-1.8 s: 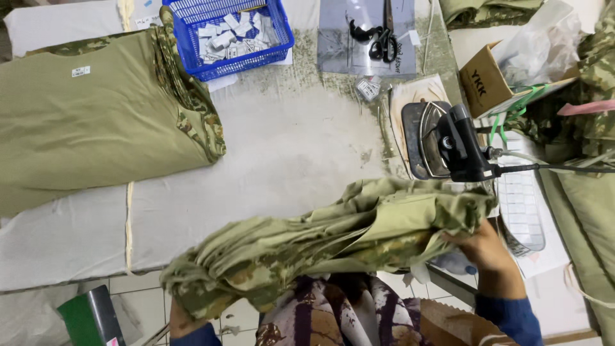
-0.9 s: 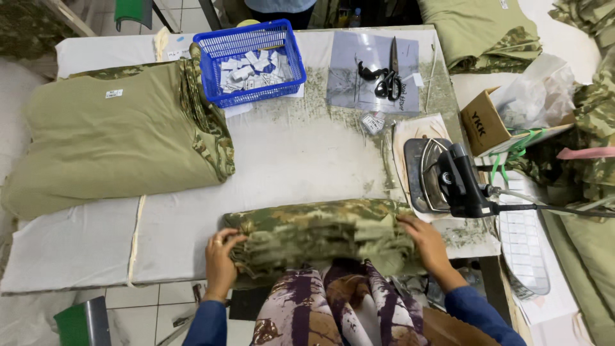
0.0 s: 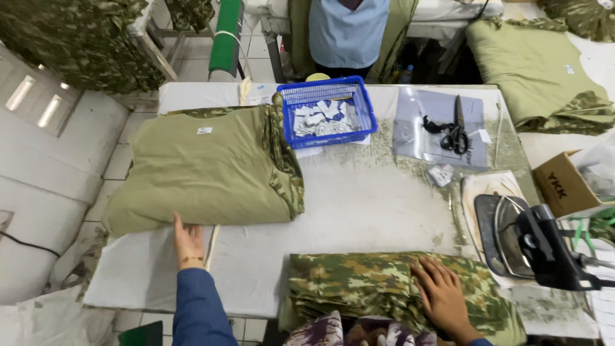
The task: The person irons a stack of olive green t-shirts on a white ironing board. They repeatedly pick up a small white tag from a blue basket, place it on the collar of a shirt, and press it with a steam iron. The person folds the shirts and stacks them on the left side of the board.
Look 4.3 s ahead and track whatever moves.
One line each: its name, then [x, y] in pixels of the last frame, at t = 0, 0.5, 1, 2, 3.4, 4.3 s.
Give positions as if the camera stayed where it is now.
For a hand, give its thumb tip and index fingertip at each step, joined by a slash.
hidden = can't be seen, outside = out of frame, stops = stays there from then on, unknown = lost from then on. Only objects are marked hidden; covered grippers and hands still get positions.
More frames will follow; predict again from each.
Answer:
bundle of camouflage shirt panels: [394, 291] [389, 287] [394, 291] [392, 299] [393, 279] [393, 279]
stack of olive shirts: [207, 168] [189, 169] [196, 169] stops
black steam iron: [543, 245] [543, 245] [543, 245] [543, 245] [543, 245] [535, 233]
left hand: [177, 222]/[184, 225] [160, 176]/[134, 181] [232, 220]/[210, 210] [368, 298]/[367, 277] [322, 205]/[320, 204] [334, 230]/[329, 211]
right hand: [418, 294]/[413, 275] [418, 293]/[416, 271] [417, 291]/[414, 271] [387, 291]/[386, 287] [414, 207]/[416, 204] [526, 213]/[550, 214]

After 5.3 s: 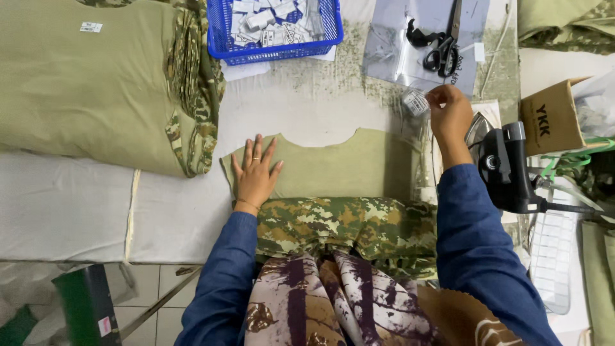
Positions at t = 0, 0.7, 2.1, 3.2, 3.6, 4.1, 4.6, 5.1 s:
bundle of camouflage shirt panels: [346, 228] [346, 228] [346, 228] [346, 228] [346, 228] [341, 235] [338, 235] [333, 228]
black steam iron: [502, 165] [502, 165] [434, 154] [503, 183] stops
small clear container of tags: [414, 103] [414, 103] [414, 103] [316, 69] [343, 69] stops
olive shirt panel: hidden hidden hidden hidden hidden hidden [321, 215] [325, 175]
left hand: [283, 168]/[276, 146] [313, 180]/[287, 144] [258, 160]/[244, 143] [328, 87]/[300, 57] [343, 122]/[322, 88] [331, 250]/[321, 235] [274, 235]/[278, 226] [275, 153]/[266, 153]
right hand: [428, 103]/[433, 96] [331, 173]/[348, 168] [405, 144]/[432, 134] [503, 151]/[521, 166] [464, 167]/[500, 156] [339, 248]/[344, 241] [382, 230]/[382, 220] [370, 156]/[388, 153]

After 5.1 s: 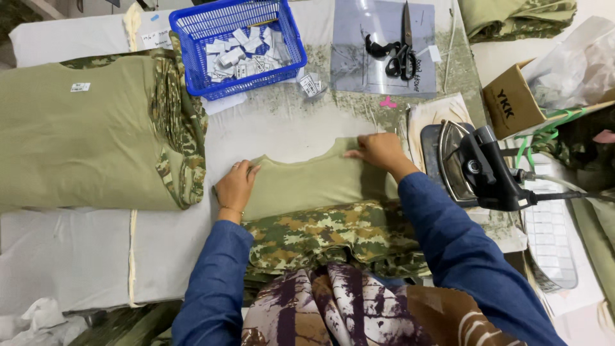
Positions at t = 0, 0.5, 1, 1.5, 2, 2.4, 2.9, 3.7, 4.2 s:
small white tag: hidden hidden hidden hidden hidden [323, 161] [311, 184] stops
left hand: [261, 172]/[252, 173] [272, 170]/[270, 159] [351, 176]/[351, 149] [236, 188]/[225, 171] [226, 194]/[230, 178] [265, 192]/[257, 175] [300, 190]/[266, 166] [301, 193]/[266, 167] [275, 188]/[252, 172]
right hand: [350, 159]/[367, 154] [349, 148]/[352, 142] [373, 152]/[371, 141] [307, 85]/[303, 82] [308, 85]/[308, 80] [329, 155]/[328, 148] [320, 188]/[333, 181] [318, 188]/[333, 181] [473, 142]/[501, 138]

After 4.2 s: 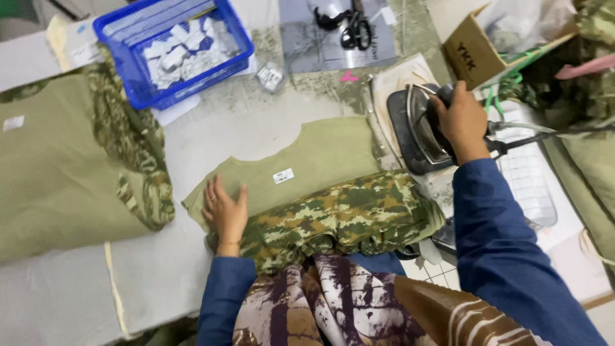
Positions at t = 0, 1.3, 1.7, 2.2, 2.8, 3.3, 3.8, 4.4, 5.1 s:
bundle of camouflage shirt panels: [332, 219] [332, 219] [320, 228] [315, 229] [308, 227] stops
olive shirt panel: hidden hidden hidden [289, 222] [277, 183] stops
left hand: [245, 193]/[218, 183] [282, 229]/[278, 212] [300, 238]/[297, 232] [279, 237]/[281, 228] [229, 180]/[218, 181] [249, 186]/[242, 166] [239, 190]/[217, 174] [279, 191]/[274, 194] [272, 192]/[226, 175]
right hand: [432, 106]/[458, 96] [423, 102]/[449, 107] [308, 245]/[309, 232] [313, 224]/[318, 210] [323, 139]/[326, 131] [275, 90]/[272, 83] [266, 87]/[266, 80] [276, 185]/[275, 178] [289, 179]/[298, 162]

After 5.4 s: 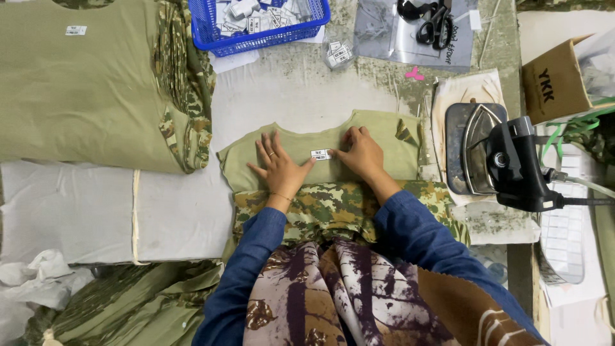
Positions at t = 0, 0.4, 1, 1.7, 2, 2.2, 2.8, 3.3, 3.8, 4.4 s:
black steam iron: [509, 161] [508, 155] [321, 156] [499, 145] [505, 154] stops
olive shirt panel: hidden hidden hidden hidden hidden hidden [322, 193] [325, 152] [319, 152] [320, 155]
left hand: [314, 166]/[276, 138] [274, 151]/[244, 139] [250, 152]/[231, 143] [321, 194]/[319, 187] [330, 211]/[329, 204] [327, 216]/[325, 209] [285, 200]/[286, 197] [271, 161]/[263, 156] [269, 131]/[259, 132] [282, 149]/[262, 127]
right hand: [331, 159]/[347, 147] [503, 116]/[535, 121] [294, 179]/[286, 152] [484, 120]/[520, 117] [338, 215]/[340, 210] [335, 217]/[340, 209] [367, 208]/[375, 196] [402, 140]/[398, 133] [381, 122]/[385, 115] [356, 75]/[359, 65]

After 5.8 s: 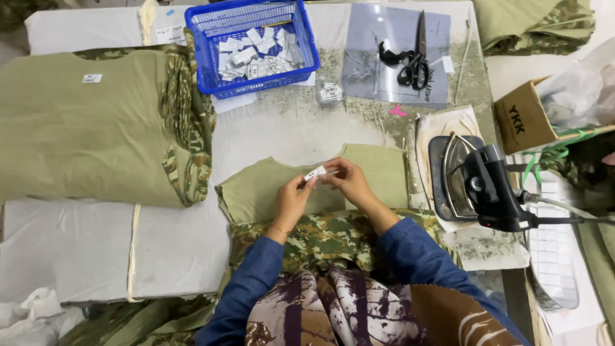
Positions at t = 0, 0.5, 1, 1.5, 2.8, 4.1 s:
black steam iron: [485, 185] [485, 185] [485, 185] [485, 185] [338, 169] [481, 184]
small white tag: [315, 174] [332, 182] [317, 187] stops
left hand: [317, 185]/[316, 190] [305, 192]/[291, 181] [306, 195]/[270, 174] [307, 197]/[270, 171] [235, 189]/[219, 177] [299, 248]/[309, 238]
right hand: [321, 183]/[324, 171] [338, 187]/[338, 181] [329, 193]/[339, 185] [326, 193]/[339, 185] [314, 174]/[323, 152] [352, 241]/[351, 235]

